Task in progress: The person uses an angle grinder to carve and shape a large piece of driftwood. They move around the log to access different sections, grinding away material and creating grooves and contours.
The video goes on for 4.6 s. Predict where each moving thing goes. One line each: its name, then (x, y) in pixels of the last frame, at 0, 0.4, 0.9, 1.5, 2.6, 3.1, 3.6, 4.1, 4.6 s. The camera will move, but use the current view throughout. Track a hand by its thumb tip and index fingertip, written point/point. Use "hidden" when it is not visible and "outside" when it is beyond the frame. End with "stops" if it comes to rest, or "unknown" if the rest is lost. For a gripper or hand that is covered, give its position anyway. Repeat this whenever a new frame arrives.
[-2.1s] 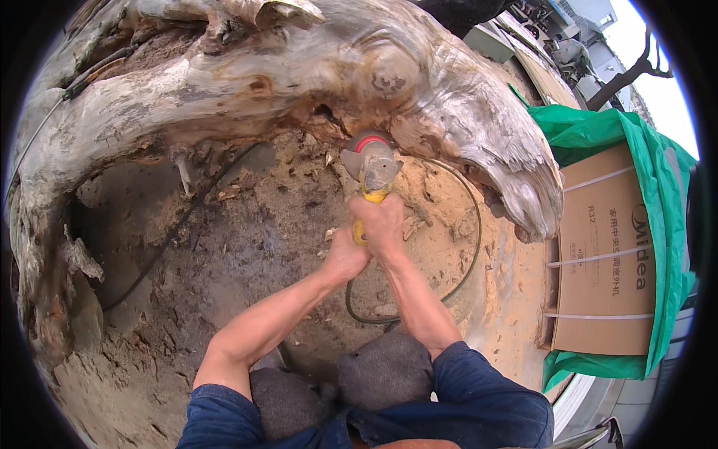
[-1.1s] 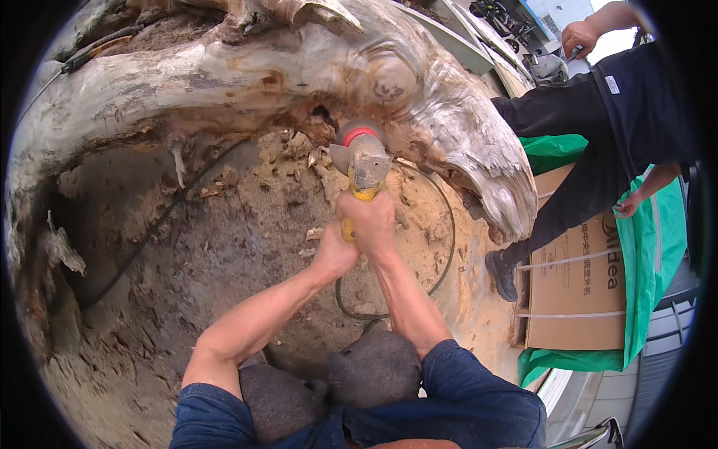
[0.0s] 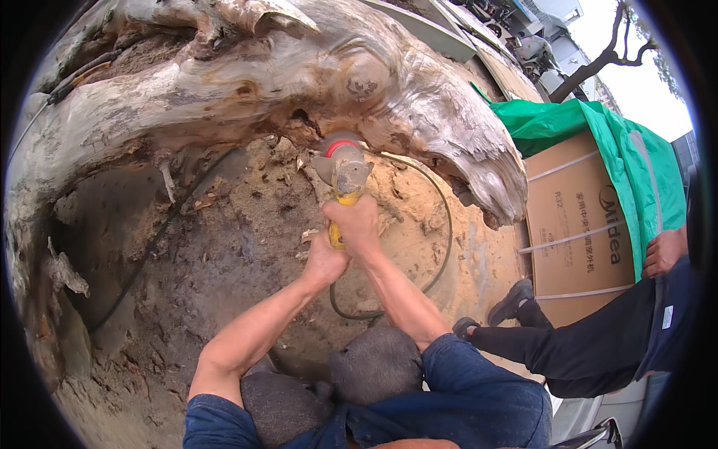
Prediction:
yellow angle grinder: (348, 185) (354, 183) (353, 179) (342, 178) (352, 181) (354, 184) (364, 190) (375, 192) (405, 203)
left hand: (357, 243)/(353, 236) (362, 243)/(356, 239) (362, 234)/(358, 236) (354, 235)/(351, 234) (354, 240)/(353, 234) (357, 237)/(354, 237) (363, 242)/(361, 241) (372, 246)/(371, 247) (396, 255)/(394, 251)
right hand: (328, 205)/(330, 203) (335, 204)/(337, 209) (336, 199)/(338, 204) (331, 195)/(333, 195) (336, 195)/(337, 198) (337, 198)/(336, 202) (348, 204)/(349, 206) (358, 206)/(359, 208) (386, 214)/(386, 216)

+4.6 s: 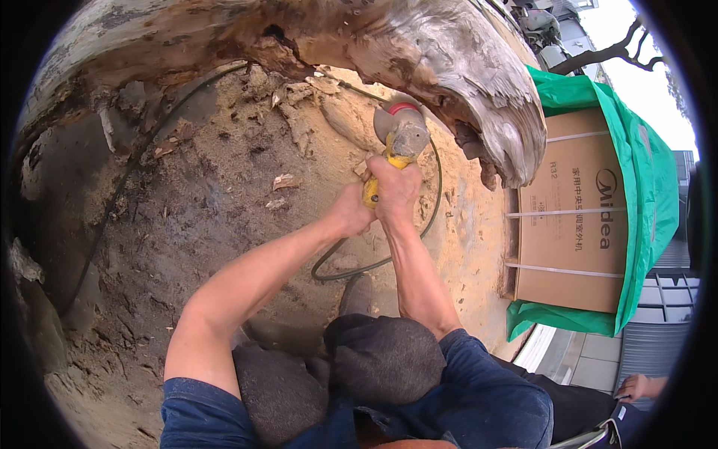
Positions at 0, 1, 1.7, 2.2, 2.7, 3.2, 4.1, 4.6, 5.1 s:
yellow angle grinder: (398, 149) (414, 151) (422, 167) (432, 167) (430, 173) (399, 146) (391, 159) (443, 181) (445, 182)
left hand: (384, 210)/(381, 205) (397, 201)/(394, 193) (395, 224)/(391, 211) (400, 226)/(399, 199) (394, 233)/(395, 212) (383, 211)/(381, 196) (374, 217)/(369, 198) (399, 231)/(401, 205) (406, 233)/(409, 209)
right hand: (375, 160)/(375, 163) (391, 155)/(389, 157) (388, 172)/(393, 170) (397, 178)/(401, 176) (396, 181)/(397, 180) (364, 162)/(363, 168) (365, 169)/(364, 173) (417, 187)/(418, 184) (417, 182)/(412, 189)

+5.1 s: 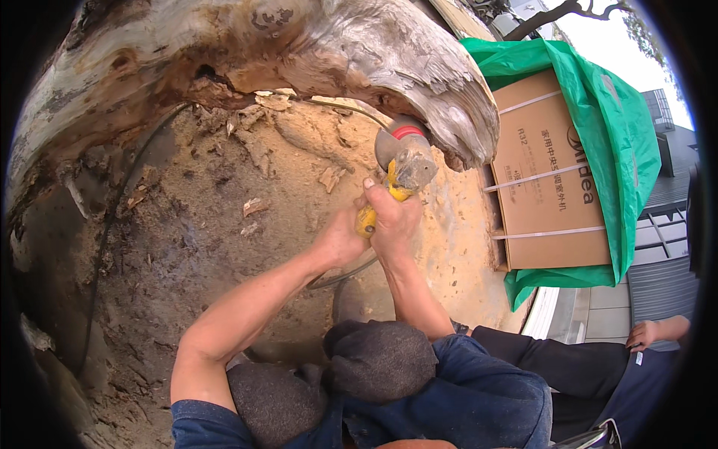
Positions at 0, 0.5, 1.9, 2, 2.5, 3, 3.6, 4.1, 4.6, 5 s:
yellow angle grinder: (403, 176) (405, 170) (334, 194) (330, 207) (366, 236) (373, 243) (384, 246) (383, 243) stops
left hand: (376, 233)/(375, 209) (386, 238)/(387, 219) (335, 261)/(335, 244) (326, 274)/(325, 260) (392, 157)/(385, 127) (386, 136)/(381, 115) (371, 124)/(369, 110) (388, 143)/(378, 121) (415, 156)/(412, 138) (415, 152)/(417, 140)
right hand: (373, 184)/(370, 191) (371, 183)/(372, 188) (322, 217)/(318, 204) (319, 218)/(312, 209) (361, 238)/(352, 230) (368, 246)/(359, 240) (379, 248)/(370, 239) (380, 249)/(370, 239) (386, 258)/(380, 246) (390, 259)/(381, 254)

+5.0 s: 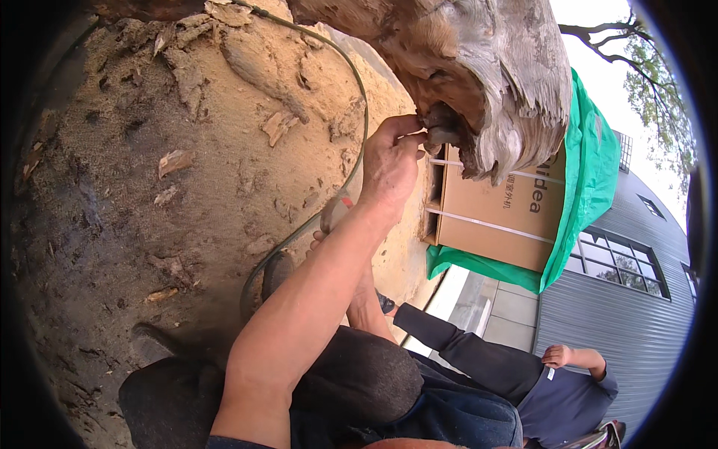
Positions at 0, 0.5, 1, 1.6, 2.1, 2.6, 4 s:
yellow angle grinder: (337, 219) hidden hidden (319, 212) (288, 200) (233, 182) (105, 144)
left hand: (415, 139)/(417, 120) (423, 107)/(430, 96) (403, 106)/(417, 103) (351, 114)/(347, 112) (288, 282)/(263, 268) (270, 256)/(257, 247) (171, 210)/(137, 178)
right hand: (338, 244)/(327, 234) (337, 244)/(327, 227) (330, 233)/(324, 215) (314, 231)/(302, 210) (281, 225)/(269, 204) (220, 235)/(206, 199) (90, 229)/(91, 201)

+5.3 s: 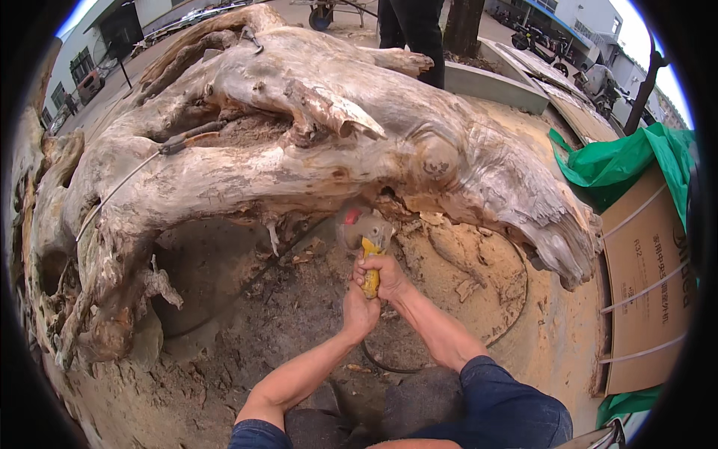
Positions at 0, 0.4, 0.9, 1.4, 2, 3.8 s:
yellow angle grinder: (371, 247) (375, 251) (370, 246) (383, 238) (393, 246) hidden
left hand: (380, 292)/(365, 281) (383, 298)/(367, 283) (381, 291)/(366, 271) (391, 292)/(376, 264) (412, 307)/(394, 277) (334, 237)/(344, 219)
right hand: (363, 261)/(362, 258) (364, 267)/(364, 263) (359, 269)/(358, 261) (367, 265)/(367, 257) (387, 280)/(377, 256) unknown

